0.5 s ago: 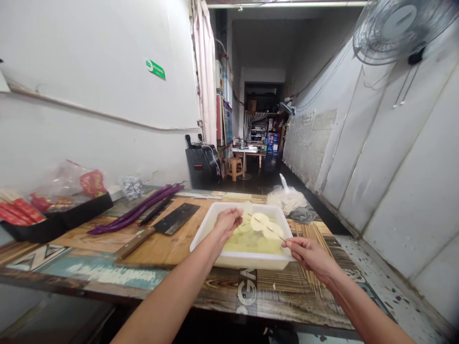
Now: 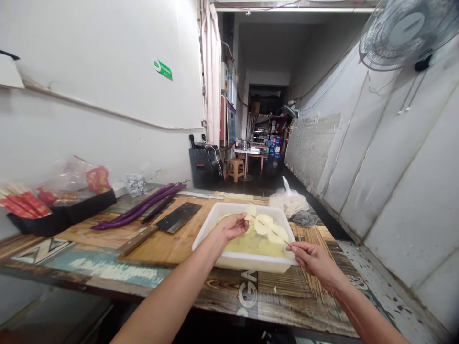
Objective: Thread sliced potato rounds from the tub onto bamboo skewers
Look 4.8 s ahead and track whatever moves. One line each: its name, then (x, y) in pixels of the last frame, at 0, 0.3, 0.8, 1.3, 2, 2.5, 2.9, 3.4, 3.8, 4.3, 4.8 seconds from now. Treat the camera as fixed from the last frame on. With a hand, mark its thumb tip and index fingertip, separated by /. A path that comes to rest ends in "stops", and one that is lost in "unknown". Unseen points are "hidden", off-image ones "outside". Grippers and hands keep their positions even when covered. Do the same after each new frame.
bamboo skewer loaded with potato slices: (268, 228) (267, 227) (266, 226) (264, 222) (262, 220) (251, 209) (250, 208) (252, 209) (247, 212) (250, 211) (254, 210)
right hand: (290, 246)/(284, 250) (288, 246)/(283, 246) (286, 245)/(281, 250) (285, 242)/(279, 243) (280, 237)/(276, 245) (266, 229)/(261, 229) (265, 229)/(260, 232) (266, 228)/(266, 236) (263, 232)/(259, 238) (267, 231)/(265, 234) (269, 231)/(267, 234)

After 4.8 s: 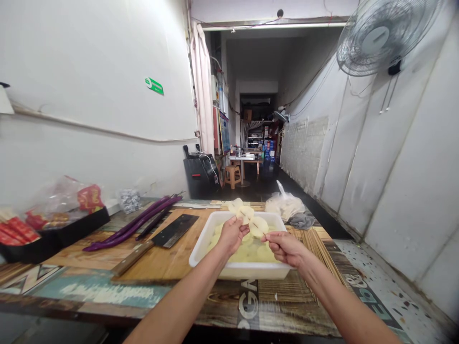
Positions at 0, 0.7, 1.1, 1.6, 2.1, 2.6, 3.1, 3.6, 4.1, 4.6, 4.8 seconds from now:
bamboo skewer loaded with potato slices: (249, 217) (249, 220) (246, 225) (247, 224) (248, 223) (248, 219) (237, 214) (239, 215) (239, 215) (238, 219) (235, 221)
left hand: (246, 217)/(246, 215) (240, 212)/(244, 213) (227, 209)/(236, 209) (233, 214)/(234, 211) (235, 212)/(236, 211) (238, 212)/(241, 211) (241, 215)/(243, 216) (248, 220)/(251, 222) (250, 222)/(254, 225) (230, 212)/(234, 211) (228, 211)/(232, 210)
right hand: (265, 237)/(264, 240) (266, 238)/(264, 241) (263, 240)/(262, 246) (263, 241)/(263, 246) (265, 240)/(263, 245) (265, 238)/(264, 242) (253, 238)/(251, 243) (257, 240)/(253, 245) (257, 237)/(254, 243) (255, 239)/(253, 245) (254, 242)/(251, 247)

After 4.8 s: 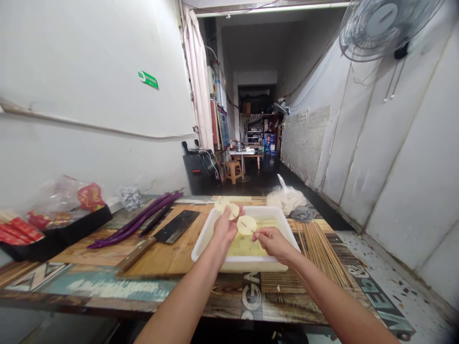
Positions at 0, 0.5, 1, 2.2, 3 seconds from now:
bamboo skewer loaded with potato slices: (237, 215) (244, 212) (244, 211) (246, 212) (241, 218)
left hand: (229, 206)/(233, 205) (235, 203)/(243, 203) (234, 201)/(241, 200) (235, 201)/(245, 202) (221, 203)/(223, 203)
right hand: (256, 236)/(253, 241) (260, 230)/(260, 236) (261, 228)/(261, 232) (259, 229)/(260, 235) (259, 232)/(259, 238)

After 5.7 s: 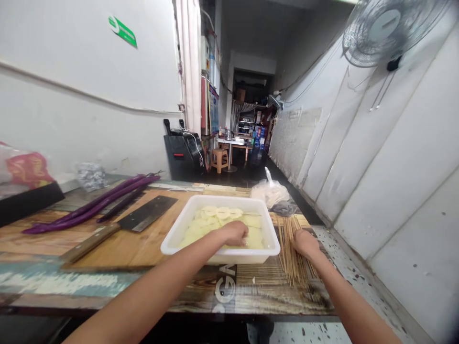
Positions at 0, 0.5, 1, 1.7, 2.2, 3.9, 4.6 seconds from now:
bamboo skewer: hidden (293, 250) (260, 251) (246, 251) (246, 251) (246, 248) (242, 234)
round potato slice: hidden (246, 223) (229, 196) (213, 190) (212, 190) (220, 193) (216, 195)
left hand: (244, 246)/(243, 239) (245, 221)/(245, 217) (227, 196)/(225, 196) (210, 193)/(208, 191) (210, 192)/(208, 191) (220, 195)/(218, 195) (217, 195)/(213, 196)
right hand: (294, 237)/(296, 238) (287, 237)/(291, 242) (255, 221)/(256, 226) (229, 221)/(223, 218) (230, 221)/(222, 222) (234, 219)/(227, 221) (227, 217)/(222, 217)

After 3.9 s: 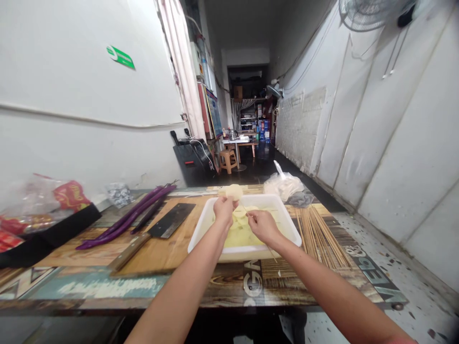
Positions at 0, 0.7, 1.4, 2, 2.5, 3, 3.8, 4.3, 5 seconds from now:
bamboo skewer: (268, 244) (261, 230) (259, 215) (259, 216) (260, 215) (267, 224) (262, 220) (262, 218) (262, 214)
right hand: (251, 217)/(244, 219) (244, 216)/(239, 216) (243, 204)/(237, 205) (238, 204)/(237, 209) (240, 207)/(240, 213) (239, 204)/(237, 209) (242, 206)/(239, 211) (239, 199)/(239, 204) (243, 205)/(236, 203)

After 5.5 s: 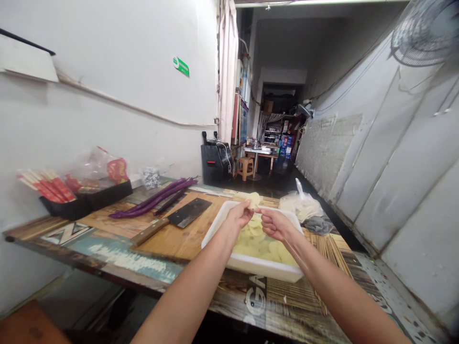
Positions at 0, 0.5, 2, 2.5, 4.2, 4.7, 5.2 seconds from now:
bamboo skewer: (281, 234) (282, 237) (282, 238) (284, 239) (268, 221) (276, 193) (277, 193)
round potato slice: (252, 201) (253, 203) (255, 205) (255, 207) (252, 202) (277, 195) (277, 195)
left hand: (250, 201)/(248, 201) (249, 203)/(248, 202) (255, 204)/(252, 205) (254, 203)/(249, 205) (249, 200)/(247, 199) (266, 217)/(266, 219) (276, 258)/(282, 246)
right hand: (261, 212)/(255, 213) (259, 214)/(255, 216) (261, 213)/(258, 214) (260, 214)/(256, 215) (262, 216)/(258, 221) (280, 205)/(272, 207) (281, 205)/(273, 206)

